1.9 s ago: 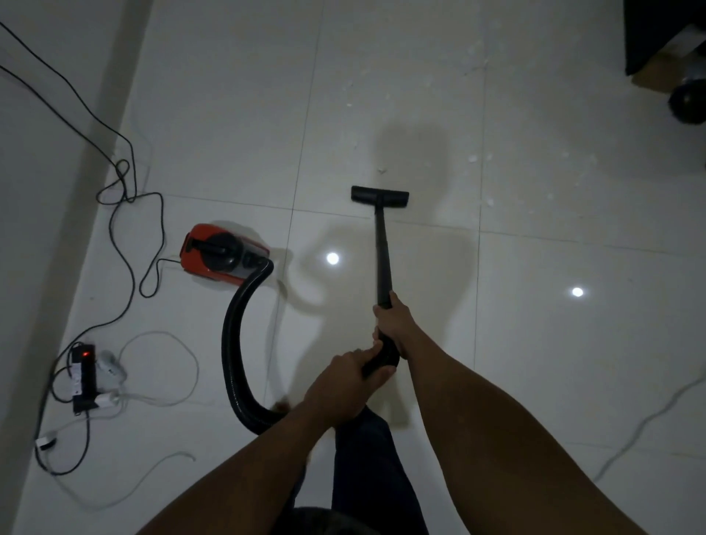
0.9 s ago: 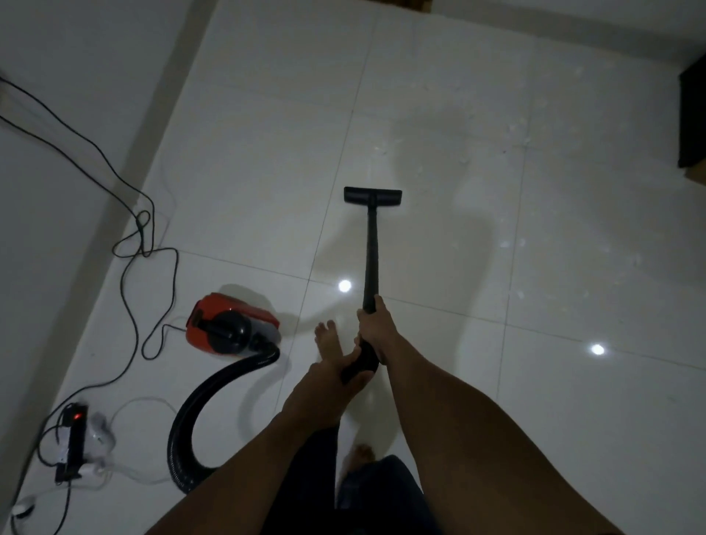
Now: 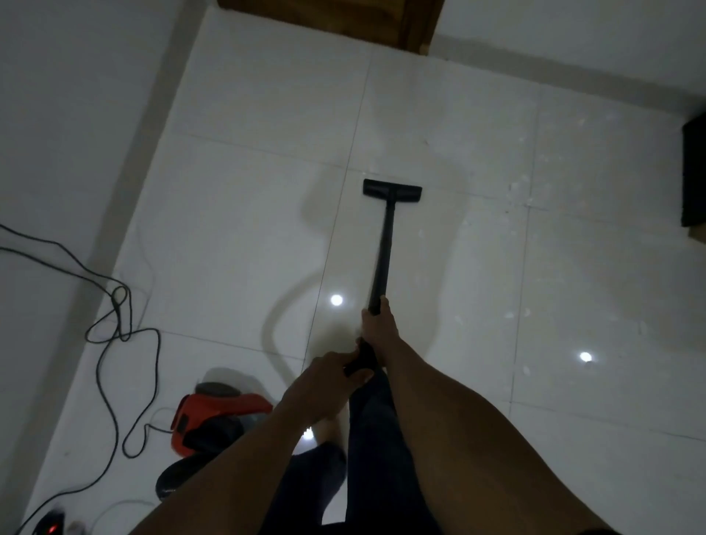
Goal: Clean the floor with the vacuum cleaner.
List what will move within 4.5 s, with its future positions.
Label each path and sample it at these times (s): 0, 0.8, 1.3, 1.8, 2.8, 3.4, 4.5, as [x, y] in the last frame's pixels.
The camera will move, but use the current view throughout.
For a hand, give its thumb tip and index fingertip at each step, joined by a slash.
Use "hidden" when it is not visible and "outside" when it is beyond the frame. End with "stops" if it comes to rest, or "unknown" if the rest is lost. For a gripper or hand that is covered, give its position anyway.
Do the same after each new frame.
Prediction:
vacuum cleaner with black wand and floor nozzle: [384, 259] [437, 91] [437, 43] [429, 60] [443, 352] outside outside
left hand: [370, 366]/[367, 355] [440, 159]/[429, 166] [435, 97]/[427, 100] [422, 144]/[417, 142] [432, 524]/[430, 487] outside outside
right hand: [365, 307]/[384, 292] [422, 147]/[435, 141] [422, 91]/[432, 90] [412, 121]/[425, 117] [419, 410]/[438, 383] outside outside

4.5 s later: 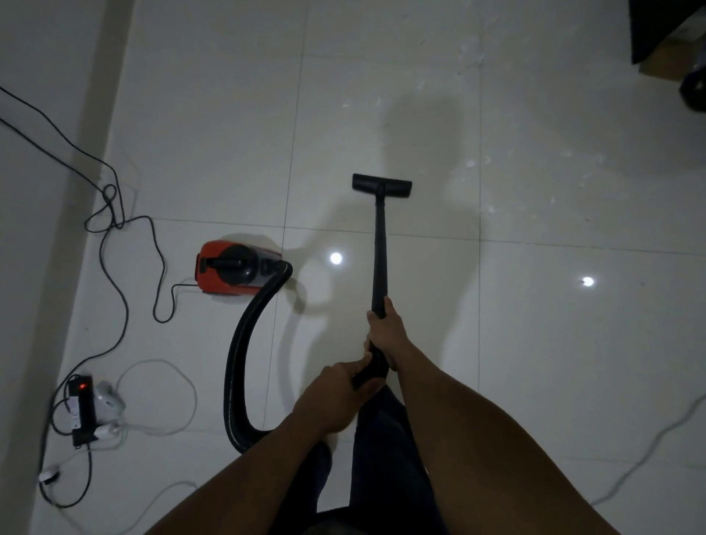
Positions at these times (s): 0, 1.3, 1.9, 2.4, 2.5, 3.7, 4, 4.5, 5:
vacuum cleaner with black wand and floor nozzle: [381, 257] [383, 2] outside outside outside outside [427, 22] [470, 163] [464, 341]
left hand: [381, 377]/[381, 357] [380, 53]/[380, 64] outside outside outside [389, 52]/[388, 59] [435, 118]/[416, 100] [486, 282]/[472, 261] [483, 501]/[466, 458]
right hand: [370, 312]/[387, 295] [375, 62]/[389, 63] outside outside outside [385, 40]/[401, 33] [411, 103]/[427, 94] [456, 232]/[469, 215] [447, 397]/[461, 370]

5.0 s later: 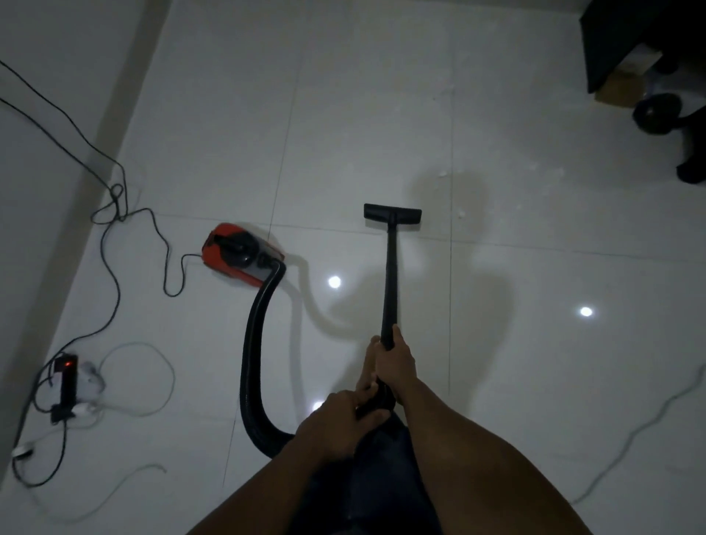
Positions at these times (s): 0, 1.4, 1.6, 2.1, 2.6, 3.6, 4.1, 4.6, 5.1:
vacuum cleaner with black wand and floor nozzle: [390, 285] [421, 210] [430, 176] [425, 103] [416, 24] outside outside [437, 38] [478, 159]
left hand: [387, 407]/[384, 382] [435, 297]/[428, 296] [447, 250]/[441, 257] [435, 155]/[421, 167] [425, 61]/[419, 78] outside [420, 15]/[418, 21] [438, 112]/[431, 112] [494, 255]/[485, 247]
right hand: [379, 340]/[397, 322] [412, 266]/[423, 255] [422, 229]/[432, 221] [416, 152]/[426, 150] [410, 71]/[418, 73] outside [411, 15]/[421, 17] [423, 100]/[435, 97] [463, 218]/[473, 208]

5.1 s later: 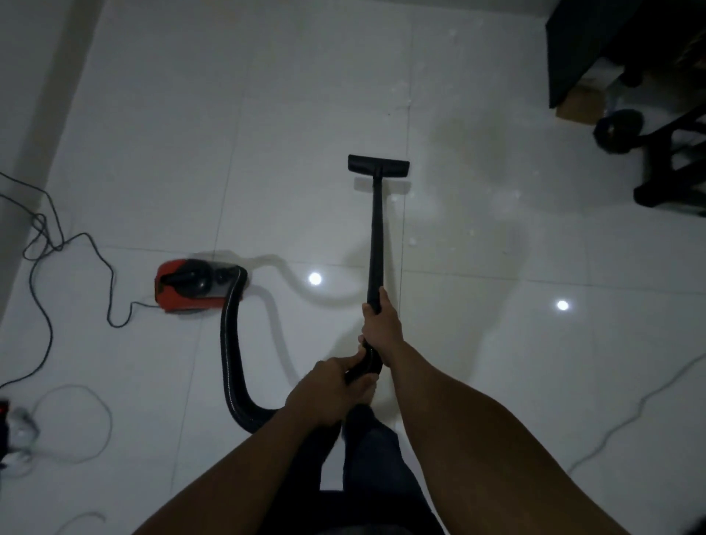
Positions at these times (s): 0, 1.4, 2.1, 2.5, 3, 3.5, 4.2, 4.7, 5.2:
vacuum cleaner with black wand and floor nozzle: [376, 245] [388, 470] [436, 318] [425, 251] [402, 160] [399, 91] outside outside outside
left hand: [373, 373]/[374, 353] outside [459, 436]/[450, 425] [448, 347]/[446, 342] [404, 229]/[401, 238] [397, 141]/[390, 157] [404, 28]/[403, 38] [399, 3]/[397, 6] [406, 4]/[401, 10]
right hand: [366, 305]/[382, 287] [377, 508]/[395, 479] [427, 367]/[437, 348] [419, 301]/[429, 285] [393, 211]/[406, 203] [387, 138]/[401, 136] [396, 39]/[406, 38] [396, 10]/[406, 9] [400, 11]/[409, 11]

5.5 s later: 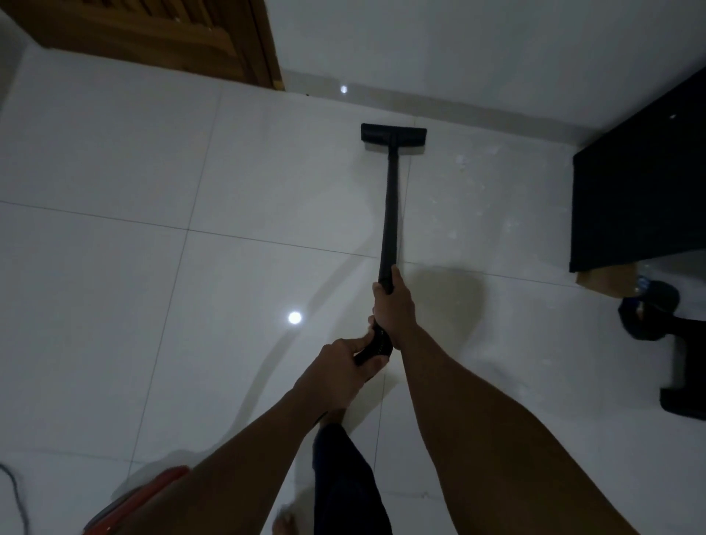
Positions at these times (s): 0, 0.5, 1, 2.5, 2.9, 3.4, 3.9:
vacuum cleaner with black wand and floor nozzle: [390, 221] [386, 426] outside outside outside outside outside
left hand: [383, 354]/[382, 333] outside outside outside outside outside outside
right hand: [377, 285]/[394, 266] [361, 485]/[387, 449] outside outside outside outside outside

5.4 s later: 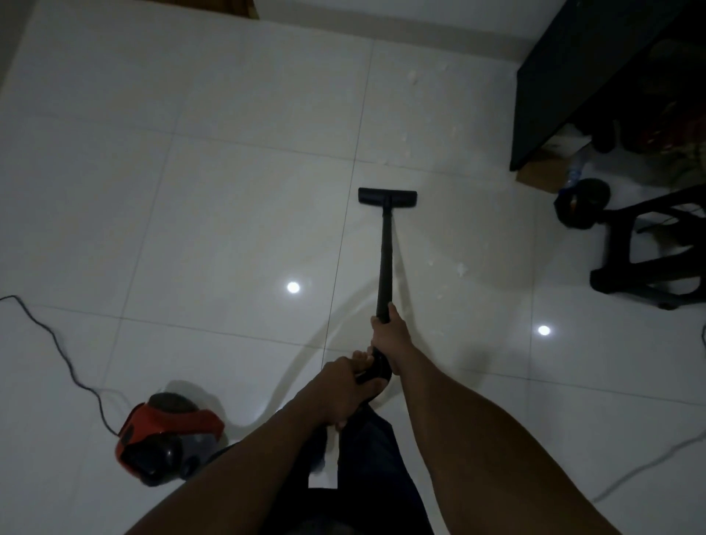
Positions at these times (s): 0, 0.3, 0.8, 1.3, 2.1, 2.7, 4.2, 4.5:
vacuum cleaner with black wand and floor nozzle: [386, 267] [385, 206] [374, 116] [395, 40] outside [393, 21] outside outside
left hand: [385, 374]/[377, 357] [382, 297]/[369, 294] [366, 183]/[363, 187] [380, 92]/[377, 100] [395, 33]/[388, 37] [382, 115]/[377, 112] outside outside
right hand: [373, 317]/[390, 301] [373, 259]/[392, 247] [362, 167]/[378, 164] [379, 92]/[394, 92] [388, 42]/[401, 42] [380, 90]/[396, 83] outside outside

